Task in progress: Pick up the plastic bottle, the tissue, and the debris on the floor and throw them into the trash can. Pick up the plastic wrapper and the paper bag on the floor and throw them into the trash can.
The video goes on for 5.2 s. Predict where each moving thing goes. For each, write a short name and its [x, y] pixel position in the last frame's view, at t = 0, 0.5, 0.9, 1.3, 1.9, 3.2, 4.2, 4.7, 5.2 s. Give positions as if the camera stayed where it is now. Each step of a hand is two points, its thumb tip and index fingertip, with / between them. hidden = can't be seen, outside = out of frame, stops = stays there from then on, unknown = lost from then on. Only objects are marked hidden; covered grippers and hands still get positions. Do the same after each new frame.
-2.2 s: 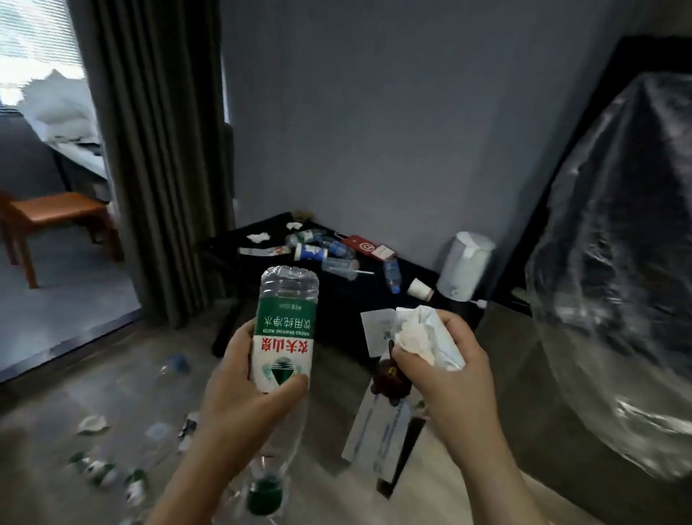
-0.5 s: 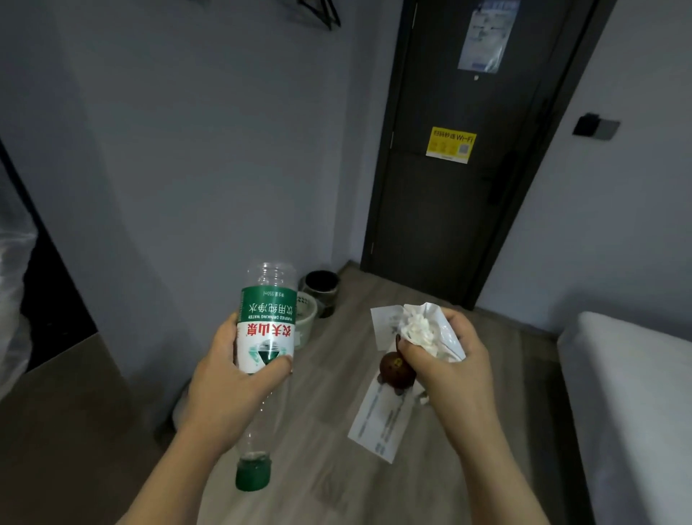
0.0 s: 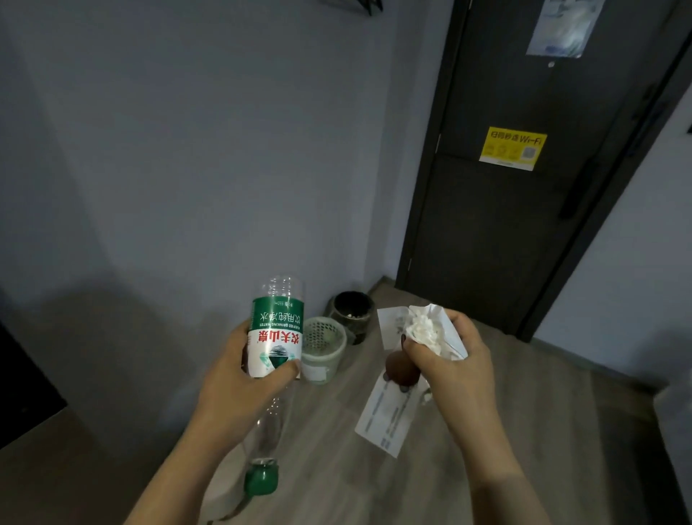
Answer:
clear water bottle with green label: [272, 373] [314, 271] [310, 259] [320, 267] [328, 280] [330, 290] hidden hidden hidden
bunch of tissue, paper wrappers and brown debris: [409, 359] [397, 258] [378, 222] [380, 217] [374, 239] hidden hidden hidden hidden
left hand: [295, 367]/[272, 327] [326, 271]/[317, 249] [323, 258]/[314, 250] [331, 265]/[319, 263] [336, 276]/[320, 278] [331, 285]/[325, 285] [331, 166]/[325, 161] [306, 143]/[294, 137] [306, 177]/[286, 169]
right hand: [407, 338]/[421, 313] [397, 249]/[404, 235] [379, 216]/[383, 208] [379, 214]/[382, 206] [373, 239]/[373, 232] [356, 289]/[359, 289] [349, 162]/[344, 157] [320, 135]/[311, 131] [305, 157]/[288, 150]

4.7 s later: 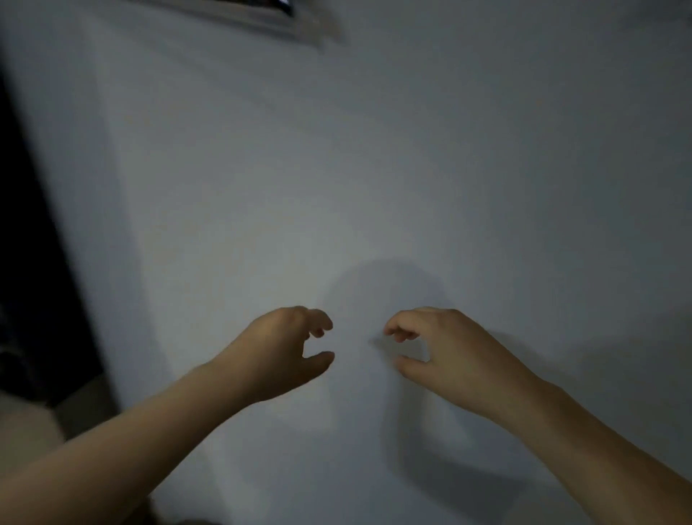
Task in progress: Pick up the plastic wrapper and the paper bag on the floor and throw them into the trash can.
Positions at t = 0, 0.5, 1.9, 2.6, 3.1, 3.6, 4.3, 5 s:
left hand: [338, 352]/[338, 323] outside unknown
right hand: [391, 356]/[381, 333] outside unknown

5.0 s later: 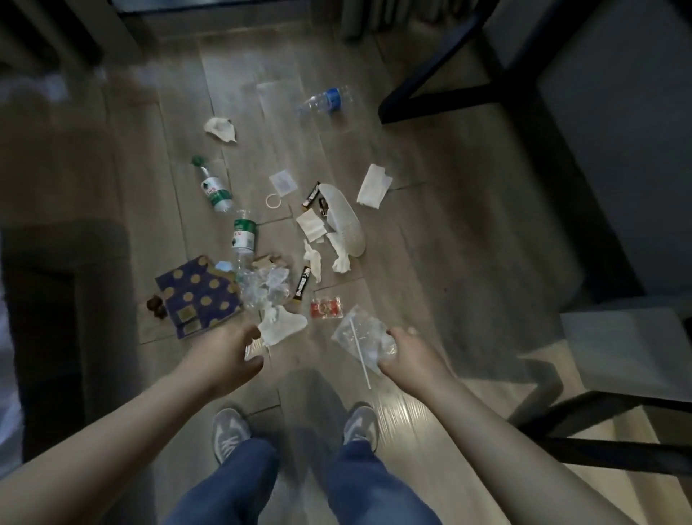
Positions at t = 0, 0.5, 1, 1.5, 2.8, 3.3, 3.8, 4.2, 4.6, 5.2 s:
crumpled clear plastic wrap with brown paper: [265, 284] [265, 284] [265, 284] [265, 284] [271, 282] [272, 283] [269, 290] [266, 295] [262, 299] [249, 312]
clear plastic bag with straw and red wrapper: [362, 338] [353, 333] [358, 333] [341, 338] [328, 323] [330, 325] [330, 326] [328, 325] [324, 328] [301, 326]
large white tissue: [281, 325] [296, 325] [287, 325] [285, 322] [275, 329] stops
left hand: [265, 353]/[262, 331] [297, 332]/[301, 319] [287, 330]/[292, 308] [280, 342]/[281, 308] [283, 296]/[263, 263] [282, 285]/[264, 254] [276, 286]/[263, 270] [271, 290]/[263, 274] [268, 293]/[260, 278] [253, 305]/[246, 290]
right hand: [383, 356]/[386, 334] [349, 338]/[355, 314] [351, 346]/[370, 307] [340, 343]/[342, 321] [307, 324]/[339, 297] [311, 332]/[324, 299] [315, 329]/[327, 291] [318, 326]/[320, 299] [317, 326]/[313, 313] [297, 320]/[289, 307]

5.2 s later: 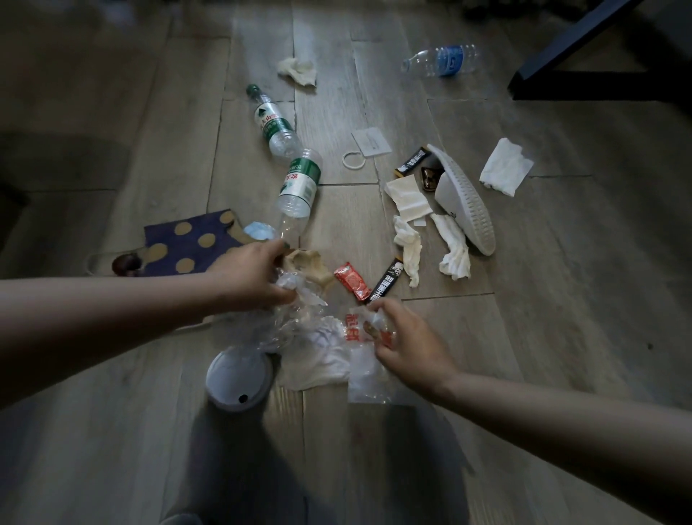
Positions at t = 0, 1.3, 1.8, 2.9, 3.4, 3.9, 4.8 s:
crumpled clear plastic wrap with brown paper: [283, 306] [201, 335] [211, 337] hidden hidden hidden hidden
clear plastic bag with straw and red wrapper: [371, 360] [310, 374] [323, 358] hidden hidden hidden hidden
large white tissue: [316, 357] [293, 328] hidden hidden hidden hidden hidden
left hand: [297, 292]/[289, 262] [214, 320]/[197, 284] [222, 323]/[203, 293] unknown
right hand: [373, 341]/[364, 310] [292, 375]/[279, 326] [311, 345]/[312, 330] unknown

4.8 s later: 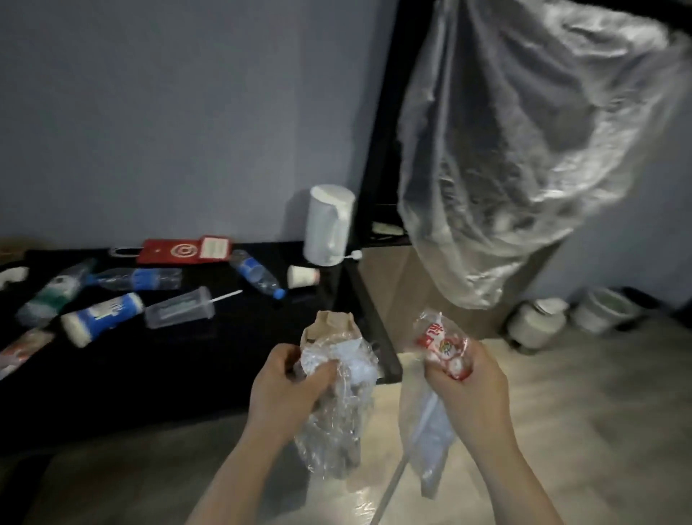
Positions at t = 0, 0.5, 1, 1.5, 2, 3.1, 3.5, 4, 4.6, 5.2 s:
crumpled clear plastic wrap with brown paper: [335, 388] [604, 369] outside outside outside outside outside outside outside outside
clear plastic bag with straw and red wrapper: [430, 398] [687, 426] outside outside outside outside outside outside outside outside
left hand: [331, 362]/[313, 356] [575, 351]/[553, 340] outside/[673, 316] outside/[681, 249] outside outside outside outside outside outside
right hand: [427, 366]/[438, 358] [687, 399]/outside outside outside outside outside outside outside outside outside

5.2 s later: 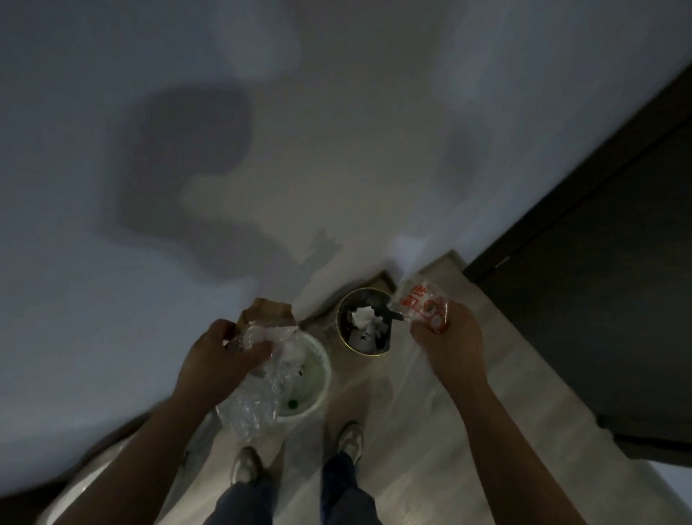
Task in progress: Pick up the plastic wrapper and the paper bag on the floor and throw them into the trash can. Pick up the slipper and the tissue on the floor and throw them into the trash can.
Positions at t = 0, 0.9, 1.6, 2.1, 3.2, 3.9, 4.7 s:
crumpled clear plastic wrap with brown paper: [263, 369] [256, 418] [328, 351] [337, 338] [376, 319] [363, 313] hidden
clear plastic bag with straw and red wrapper: [416, 316] [364, 362] [382, 343] [368, 326] [369, 341] [369, 341] hidden
left hand: [272, 342]/[243, 336] [259, 393]/[232, 388] [334, 336]/[320, 332] [342, 329]/[333, 317] [369, 325]/[365, 309] [353, 253]/[360, 227] unknown
right hand: [413, 326]/[418, 324] [363, 358]/[367, 354] [379, 334]/[384, 333] [366, 315]/[382, 310] [399, 346]/[401, 336] [403, 273]/[407, 248] unknown

